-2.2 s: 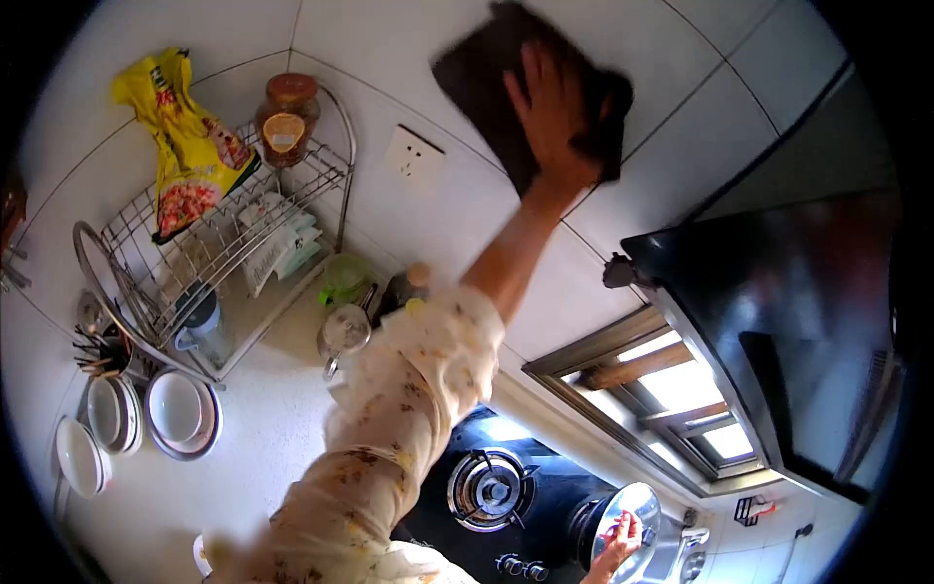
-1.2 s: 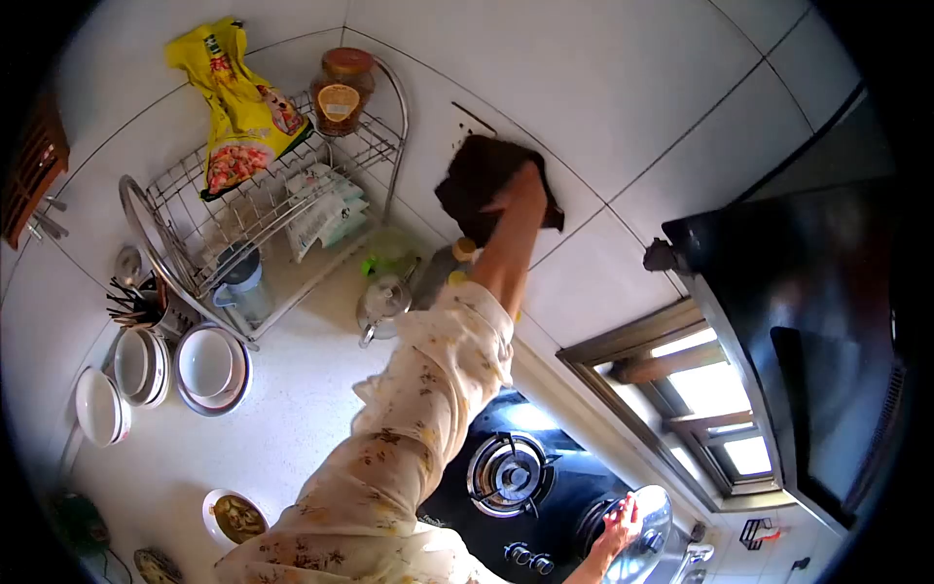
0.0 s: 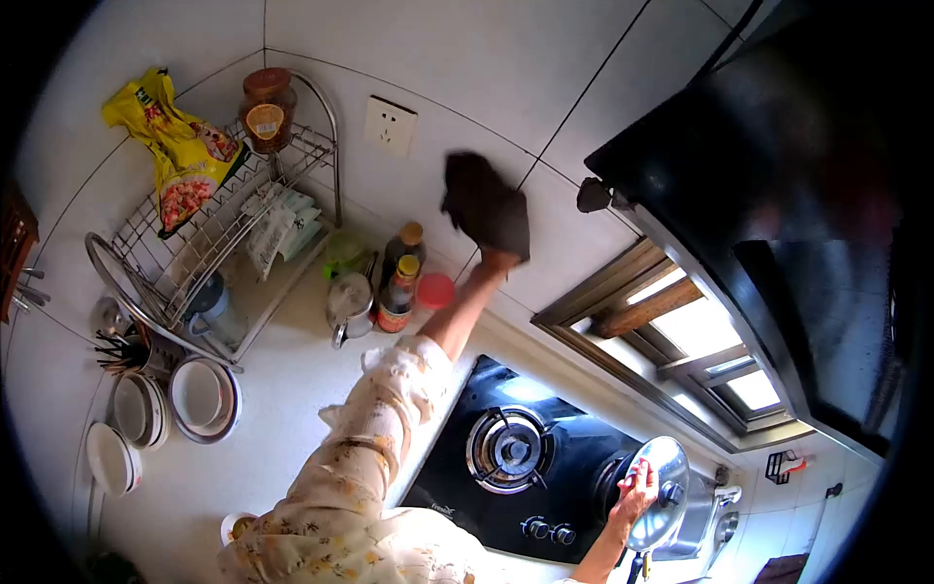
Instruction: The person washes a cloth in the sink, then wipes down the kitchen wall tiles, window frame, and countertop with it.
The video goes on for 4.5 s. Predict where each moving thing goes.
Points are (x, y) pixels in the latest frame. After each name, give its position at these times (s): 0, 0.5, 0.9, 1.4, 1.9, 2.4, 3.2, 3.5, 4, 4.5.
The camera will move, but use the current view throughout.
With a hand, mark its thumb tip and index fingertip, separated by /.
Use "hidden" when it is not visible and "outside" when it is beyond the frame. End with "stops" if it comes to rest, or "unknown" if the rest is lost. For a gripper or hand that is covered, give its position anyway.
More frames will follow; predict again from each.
dark brown cloth: (486, 204) (546, 198) (500, 144) (544, 8) outside (349, 64) (390, 563) (318, 521) (129, 118) (63, 142)
left hand: (504, 214)/(505, 197) (572, 244)/(573, 226) (528, 206)/(525, 183) (564, 59)/(547, 10) (544, 4)/outside (519, 281)/(534, 207) outside/(226, 561) unknown
right hand: (646, 463)/(643, 458) (649, 463)/(647, 457) (655, 467)/(652, 462) (653, 470)/(653, 464) (655, 480)/(663, 472) (625, 491)/(629, 474) (420, 527)/(382, 493) (299, 508)/(274, 462) (102, 174)/(101, 144) (62, 153)/(54, 126)

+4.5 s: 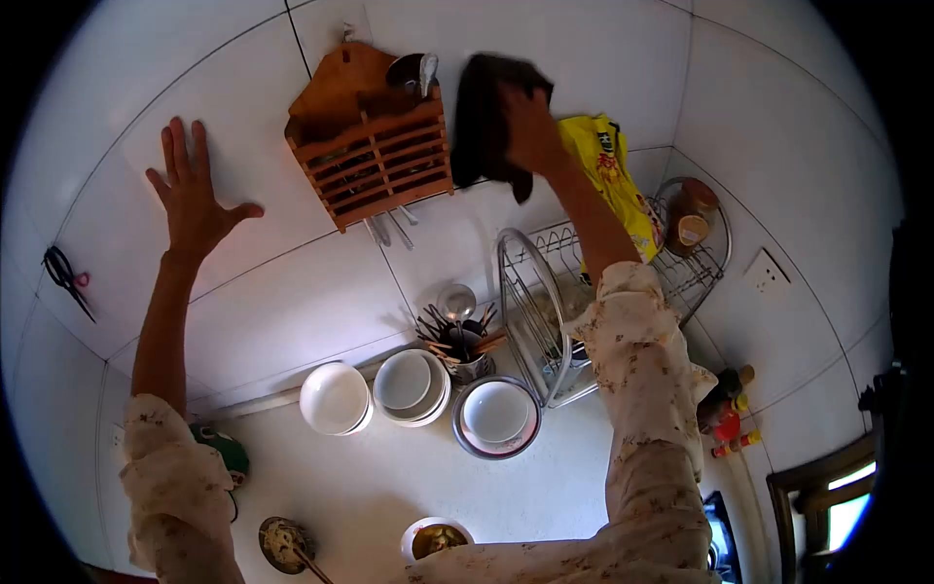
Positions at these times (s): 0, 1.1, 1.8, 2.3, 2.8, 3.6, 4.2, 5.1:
dark brown cloth: (496, 120) (527, 146) (526, 60) (533, 170) (546, 169) (621, 137) (557, 79) outside
right hand: (492, 130)/(486, 94) (512, 165)/(525, 126) (495, 60)/(517, 33) (499, 175)/(514, 150) (509, 173)/(522, 146) (611, 109)/(635, 106) (515, 93)/(529, 64) outside

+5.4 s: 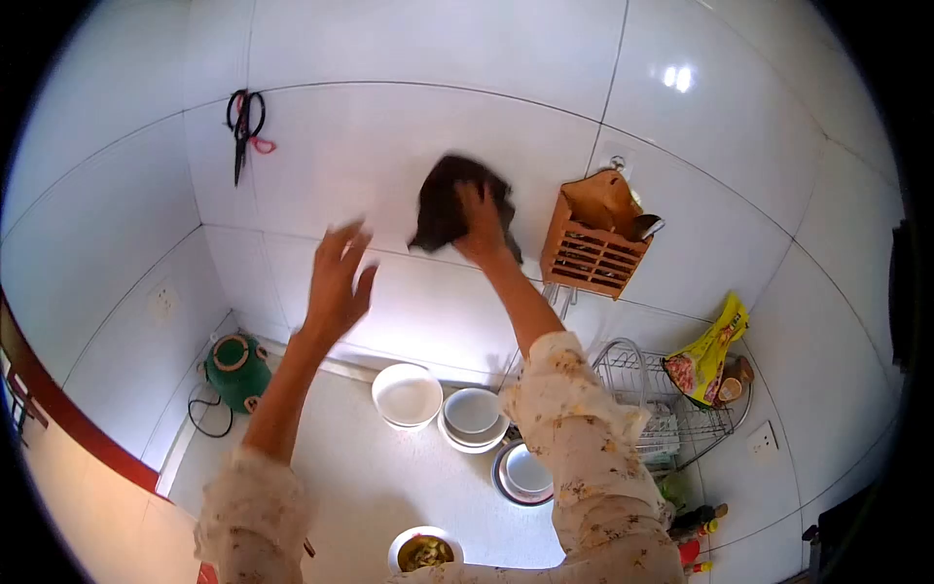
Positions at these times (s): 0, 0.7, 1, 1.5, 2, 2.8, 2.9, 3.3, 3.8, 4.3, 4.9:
dark brown cloth: (461, 204) (473, 289) (487, 181) (469, 199) (415, 104) (301, 215) (298, 265) (295, 306) (298, 333) (399, 178) (341, 281)
left hand: (369, 266)/(370, 232) (239, 561)/(227, 552) (237, 564)/(224, 556) (230, 561)/(223, 556) (216, 542)/(212, 538) (220, 527)/(206, 508) (219, 525)/(205, 507) (202, 557)/(189, 541) (222, 551)/(213, 538) (229, 528)/(222, 515) (224, 533)/(216, 517)
right hand: (448, 219)/(445, 188) (459, 304)/(468, 281) (464, 186)/(486, 165) (466, 216)/(471, 176) (389, 108)/(410, 82) (299, 229)/(288, 201) (304, 279)/(293, 258) (302, 304)/(292, 296) (306, 331)/(287, 327) (415, 182)/(393, 154) (353, 285)/(337, 270)

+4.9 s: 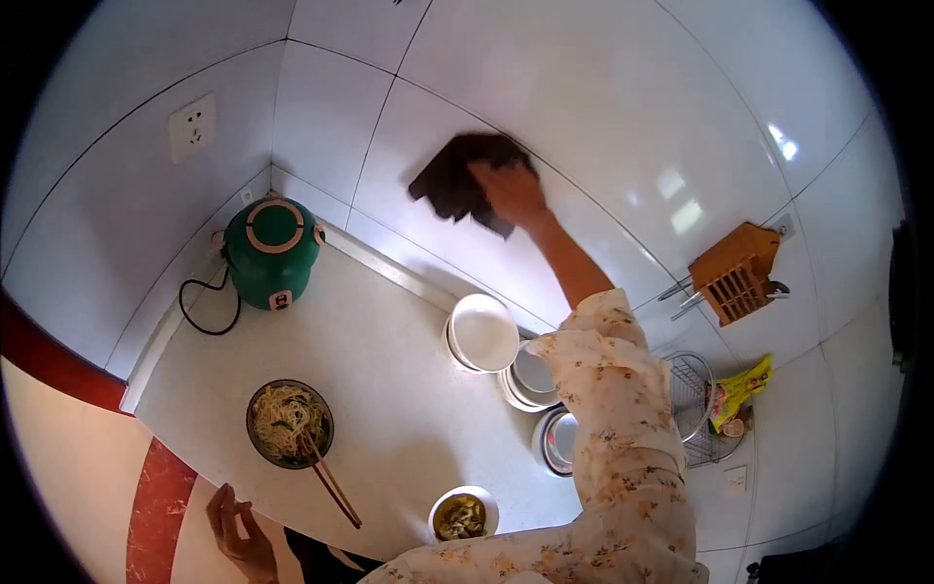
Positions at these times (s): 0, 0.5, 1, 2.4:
dark brown cloth: (471, 180) (529, 148) (738, 91) (526, 60)
left hand: (241, 506)/(230, 486) (288, 495)/(284, 475) (321, 462)/(325, 448) (261, 461)/(259, 444)
right hand: (487, 191)/(472, 165) (543, 173)/(535, 138) (730, 85)/(753, 70) (490, 80)/(512, 57)

